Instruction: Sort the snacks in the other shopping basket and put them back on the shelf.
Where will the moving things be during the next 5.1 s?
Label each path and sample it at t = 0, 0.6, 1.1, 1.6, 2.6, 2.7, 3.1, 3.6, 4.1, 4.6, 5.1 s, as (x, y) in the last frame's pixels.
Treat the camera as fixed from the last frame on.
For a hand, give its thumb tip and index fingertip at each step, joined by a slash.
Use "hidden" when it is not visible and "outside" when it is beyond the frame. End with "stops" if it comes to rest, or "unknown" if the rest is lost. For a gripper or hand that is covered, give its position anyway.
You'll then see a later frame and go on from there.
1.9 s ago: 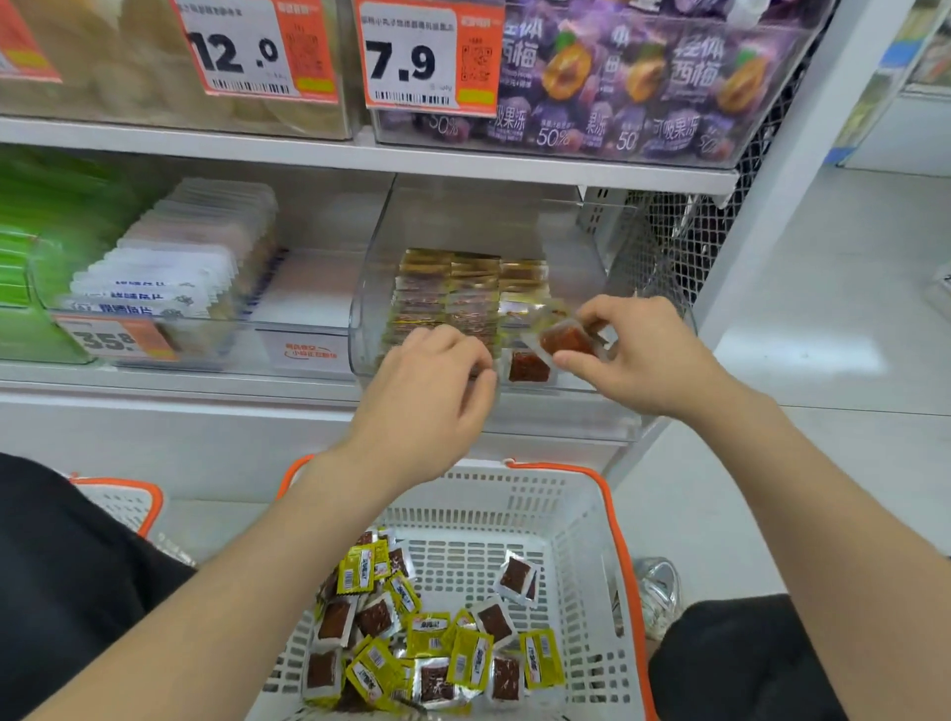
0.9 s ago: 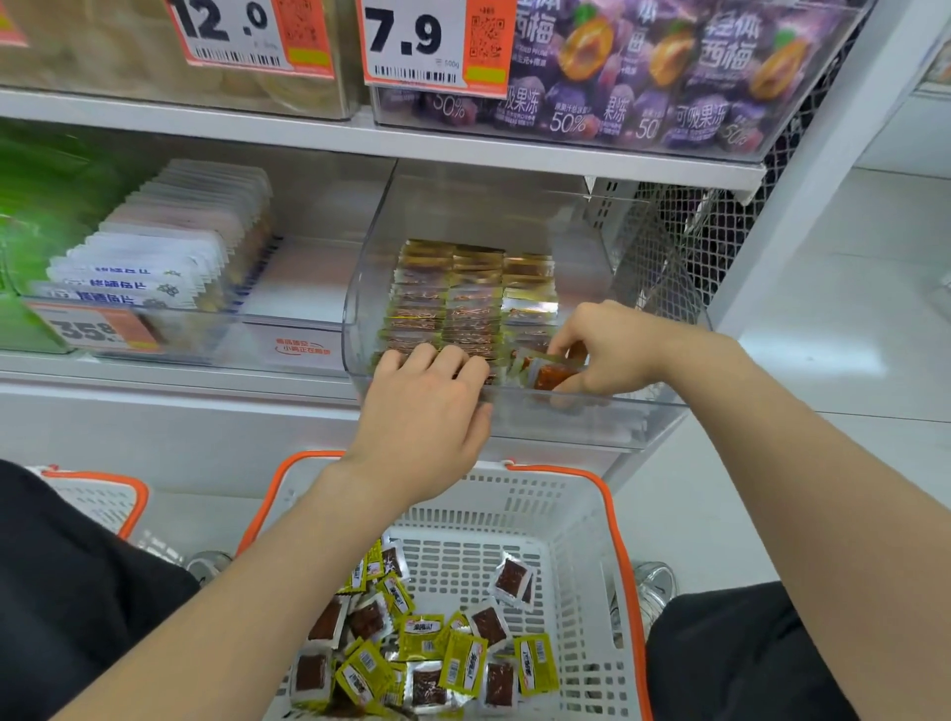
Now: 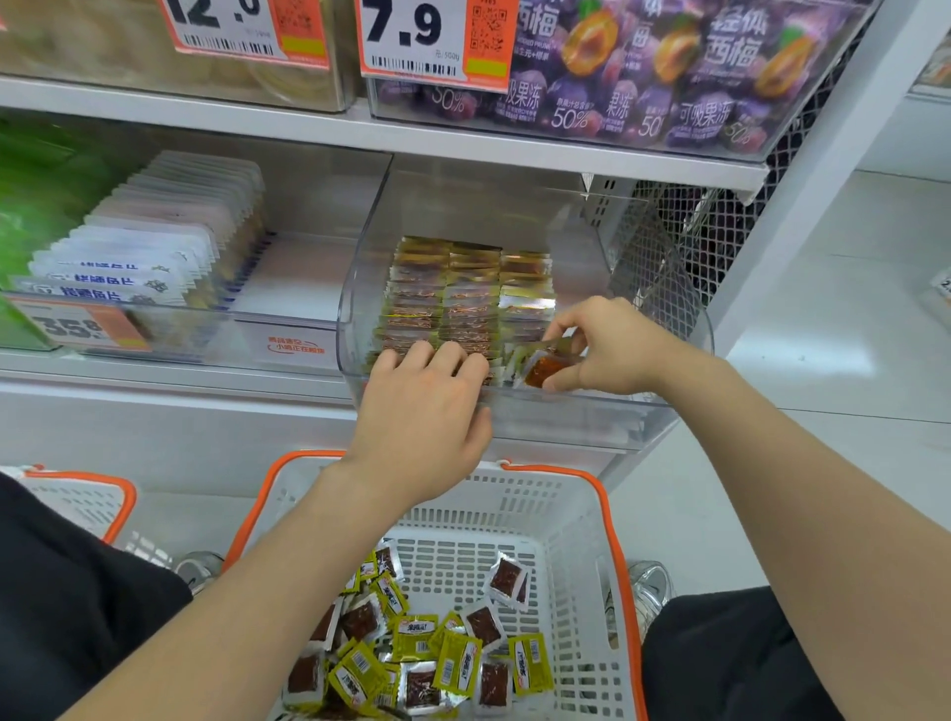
first bunch of yellow snack packets: (541, 366) (535, 363) (537, 372) (531, 384) stops
second bunch of yellow snack packets: hidden hidden hidden hidden hidden hidden (414, 612) (421, 586) (390, 568) (378, 572) (374, 564)
left hand: (481, 402)/(469, 380) (528, 394)/(512, 351) (554, 407)/(538, 335) (447, 410)/(445, 392) (353, 692)/(374, 653) (362, 681)/(375, 647) (394, 614)/(414, 592) (429, 583)/(423, 573) (379, 575)/(383, 546) (365, 581)/(357, 555) (360, 575)/(359, 548)
right hand: (541, 389)/(545, 348) (518, 390)/(547, 305) (533, 385)/(571, 376) (564, 332)/(587, 338) (455, 673)/(441, 609) (463, 679)/(451, 622) (485, 597)/(469, 584) (437, 580)/(443, 584) (449, 661)/(445, 630) (429, 628)/(421, 590) (424, 576)/(444, 560)

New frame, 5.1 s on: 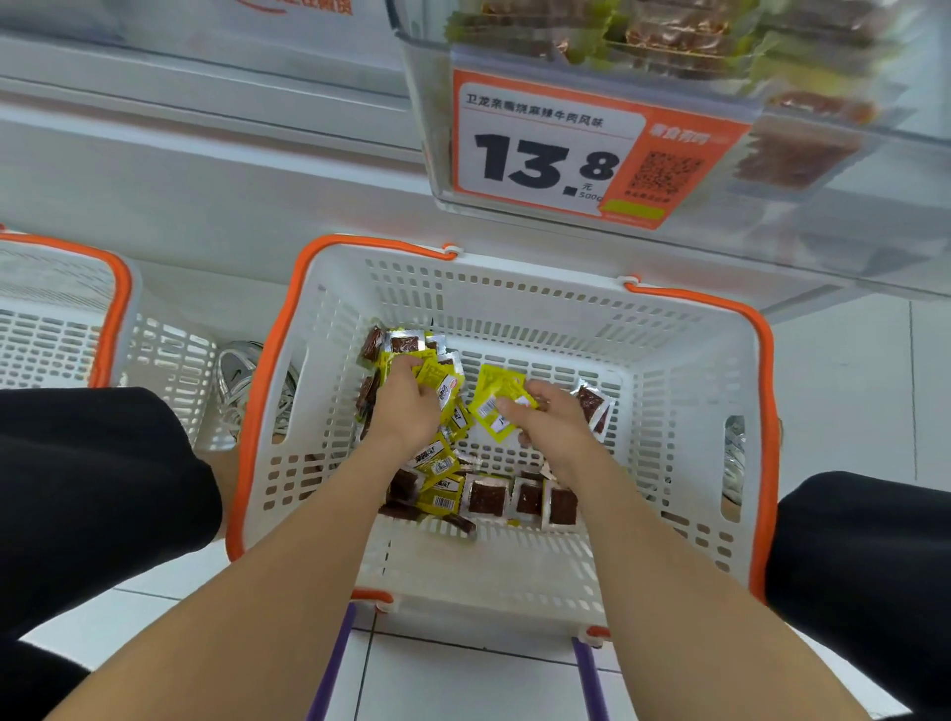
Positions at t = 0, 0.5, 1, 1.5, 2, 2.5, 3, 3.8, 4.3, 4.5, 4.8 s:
second bunch of yellow snack packets: (437, 379) (413, 390) (416, 391) (421, 397) (431, 377) (493, 312) (696, 234) (919, 71) (846, 124) (826, 145) (816, 157)
left hand: (421, 391)/(420, 360) (381, 396)/(394, 362) (384, 392)/(414, 363) (389, 394)/(416, 370) (403, 383)/(425, 347) (497, 338)/(471, 271) (801, 130)/(881, 141) (753, 145)/(707, 166) (764, 178)/(868, 31) (756, 169)/outside (777, 171)/(843, 55)
right hand: (497, 401)/(518, 382) (439, 428)/(450, 402) (464, 460)/(467, 452) (438, 478)/(461, 475) (516, 393)/(508, 397) (504, 368)/(493, 385) unknown

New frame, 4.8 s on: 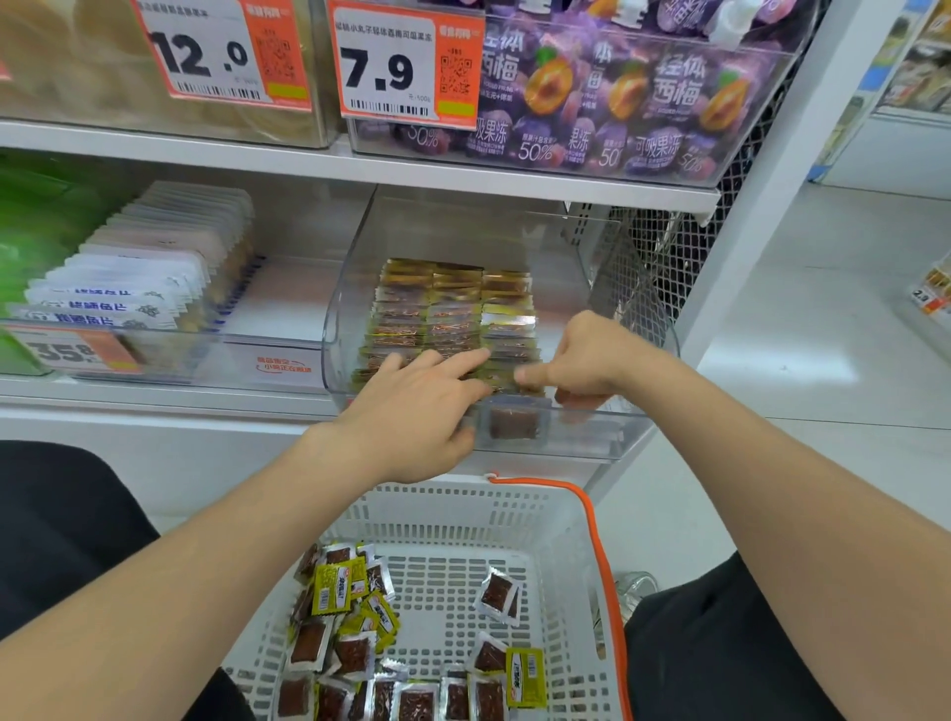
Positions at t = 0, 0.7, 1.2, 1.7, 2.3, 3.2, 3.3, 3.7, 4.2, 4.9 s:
third bunch of yellow snack packets: hidden hidden hidden hidden hidden hidden hidden (454, 575) (389, 583) (392, 592)
left hand: (478, 419)/(500, 376) (469, 414)/(489, 406) (473, 415)/(479, 391) (429, 482)/(416, 488) (331, 594)/(310, 541) (386, 596)/(340, 553) (381, 593)/(340, 564) (382, 618)/(384, 585) (383, 570)/(400, 571) (386, 566)/(385, 569)
right hand: (514, 373)/(560, 383) (519, 417)/(543, 419) (516, 336)/(509, 372) (490, 401)/(470, 410) (462, 604)/(465, 616) (460, 634)/(458, 597) (447, 636)/(458, 585) (453, 585)/(451, 572) (368, 614)/(387, 595) (403, 584)/(402, 576)

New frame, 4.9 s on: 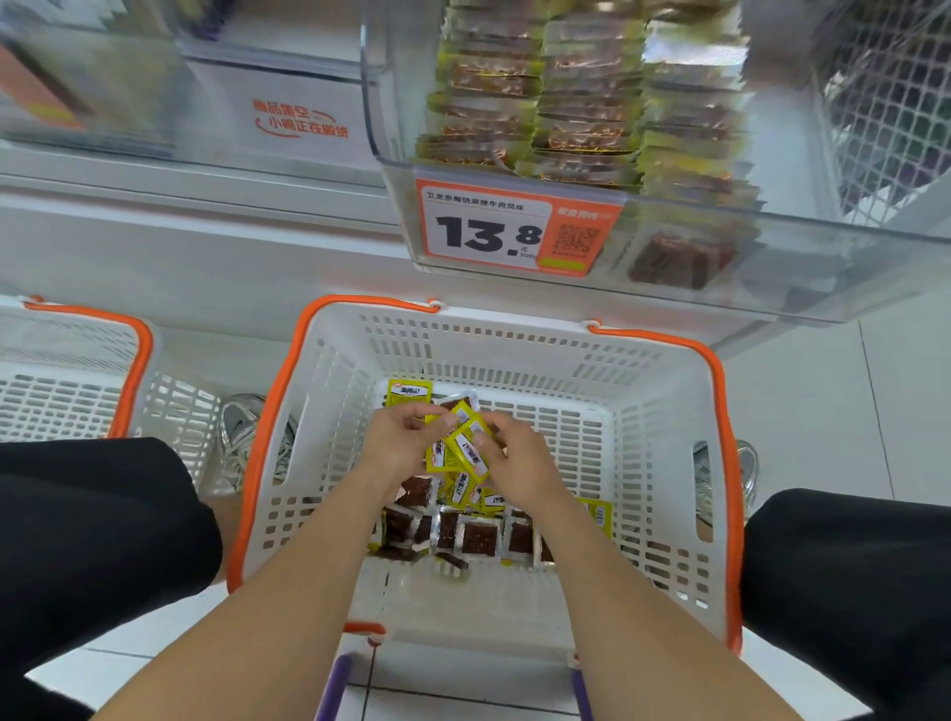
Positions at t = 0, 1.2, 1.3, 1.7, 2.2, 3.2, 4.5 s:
third bunch of yellow snack packets: (461, 440) (434, 440) (456, 443) (452, 441) (419, 428) (450, 422) (455, 447)
left hand: (455, 414)/(453, 416) (427, 425)/(436, 411) (435, 418)/(453, 407) (447, 446)/(467, 417) (396, 424)/(420, 404) (427, 421)/(436, 402) (444, 434)/(460, 422)
right hand: (473, 433)/(471, 423) (491, 433)/(489, 432) (466, 439)/(468, 434) (439, 437)/(465, 413) (477, 449)/(481, 410) (466, 418)/(469, 415) (484, 437)/(488, 431)

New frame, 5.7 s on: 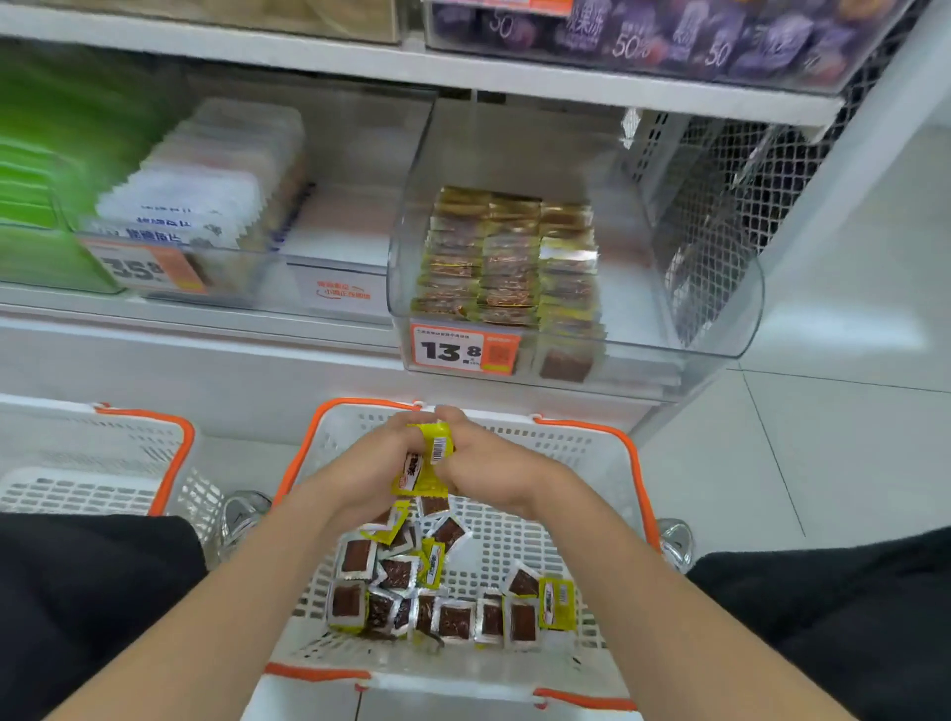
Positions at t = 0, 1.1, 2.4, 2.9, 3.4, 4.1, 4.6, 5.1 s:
third bunch of yellow snack packets: (425, 458) (531, 196) (635, 222) (609, 239) (610, 238) (606, 234) (614, 236) (614, 236)
left hand: (433, 454)/(446, 437) (516, 128)/(548, 172) (571, 290)/(574, 257) (570, 306)/(577, 263) (563, 302)/(576, 263) (565, 303)/(574, 267) (536, 324)/(527, 333) (373, 503)/(373, 511)
right hand: (443, 476)/(438, 411) (526, 221)/(540, 169) (639, 231)/(652, 212) (616, 251)/(612, 213) (616, 244)/(654, 216) (620, 248)/(634, 238) (572, 249)/(544, 249) (512, 531)/(509, 535)

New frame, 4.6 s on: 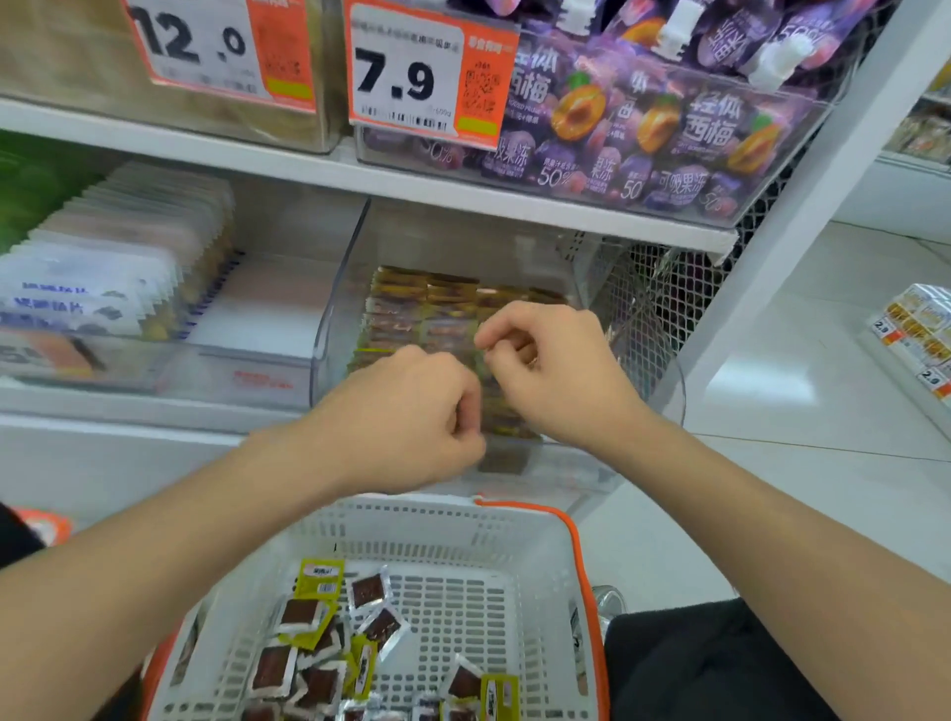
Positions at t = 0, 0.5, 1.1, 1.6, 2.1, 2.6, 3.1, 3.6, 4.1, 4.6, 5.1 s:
fourth bunch of yellow snack packets: hidden hidden hidden (346, 632) (370, 628) (320, 606) (327, 594) (340, 596) (362, 583) (372, 578) (353, 585)
left hand: (468, 431)/(460, 440) (291, 606)/(292, 615) (302, 665)/(316, 625) (335, 622)/(347, 614) (356, 609)/(367, 606) (289, 604)/(303, 578) (303, 614)/(315, 589) (303, 607)/(319, 582) (345, 580)/(355, 556) (349, 561)/(363, 542) (342, 559)/(348, 540)
right hand: (506, 350)/(479, 348) (448, 632)/(445, 638) (497, 709)/(481, 670) (446, 617)/(440, 610) (381, 625)/(392, 620) (357, 610)/(366, 610) (338, 622)/(357, 583) (366, 582)/(358, 587) (366, 597)/(384, 578) (397, 576)/(406, 559) (357, 582)/(370, 609)

